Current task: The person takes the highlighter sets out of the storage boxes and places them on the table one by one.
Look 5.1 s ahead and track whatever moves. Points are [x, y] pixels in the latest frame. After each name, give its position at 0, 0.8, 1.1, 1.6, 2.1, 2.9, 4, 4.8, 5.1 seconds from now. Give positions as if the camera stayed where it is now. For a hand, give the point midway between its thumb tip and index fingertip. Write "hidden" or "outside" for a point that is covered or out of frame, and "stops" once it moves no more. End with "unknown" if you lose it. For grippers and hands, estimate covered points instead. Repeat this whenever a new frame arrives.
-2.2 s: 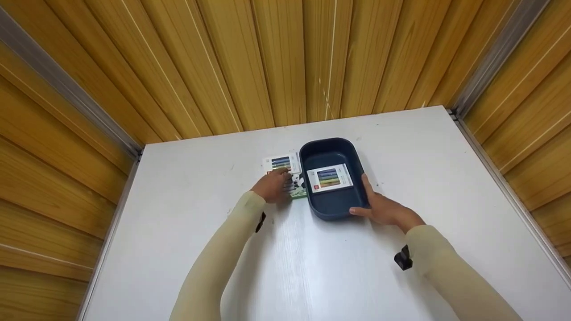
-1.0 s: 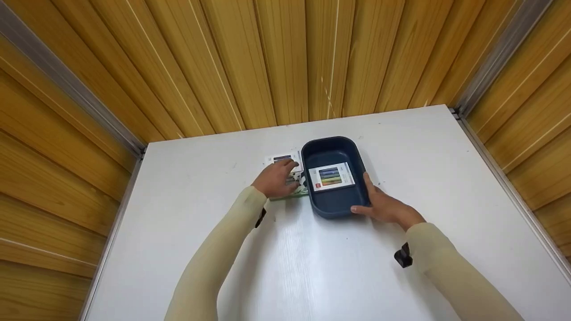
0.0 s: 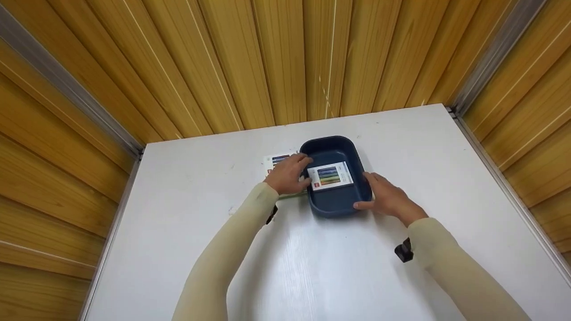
left hand: [317, 173] [326, 174] [328, 176] [330, 177] stops

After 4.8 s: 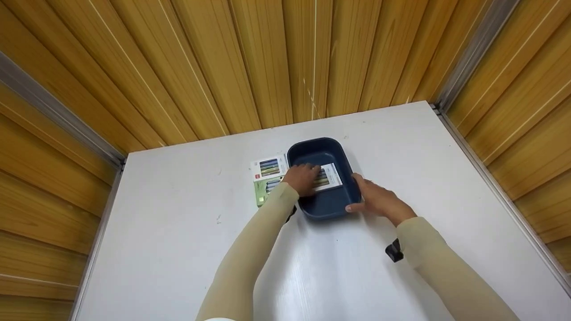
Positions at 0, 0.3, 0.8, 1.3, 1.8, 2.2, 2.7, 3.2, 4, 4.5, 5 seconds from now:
white highlighter set box: [319, 178] [320, 179] [320, 179] [320, 177] [316, 176] [309, 174] [299, 176] [293, 177] [285, 182] [277, 186] [270, 190]
left hand: [322, 182] [322, 183] [322, 185] [324, 181] [317, 181] [312, 179] [303, 181] [298, 182] [290, 186] [283, 190] [277, 194]

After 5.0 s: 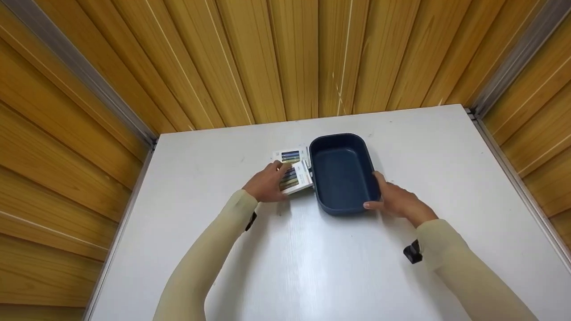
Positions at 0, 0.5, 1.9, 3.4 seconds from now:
white highlighter set box: [290, 180] [292, 189] [298, 204] [297, 206]
left hand: [296, 184] [298, 194] [303, 209] [303, 189]

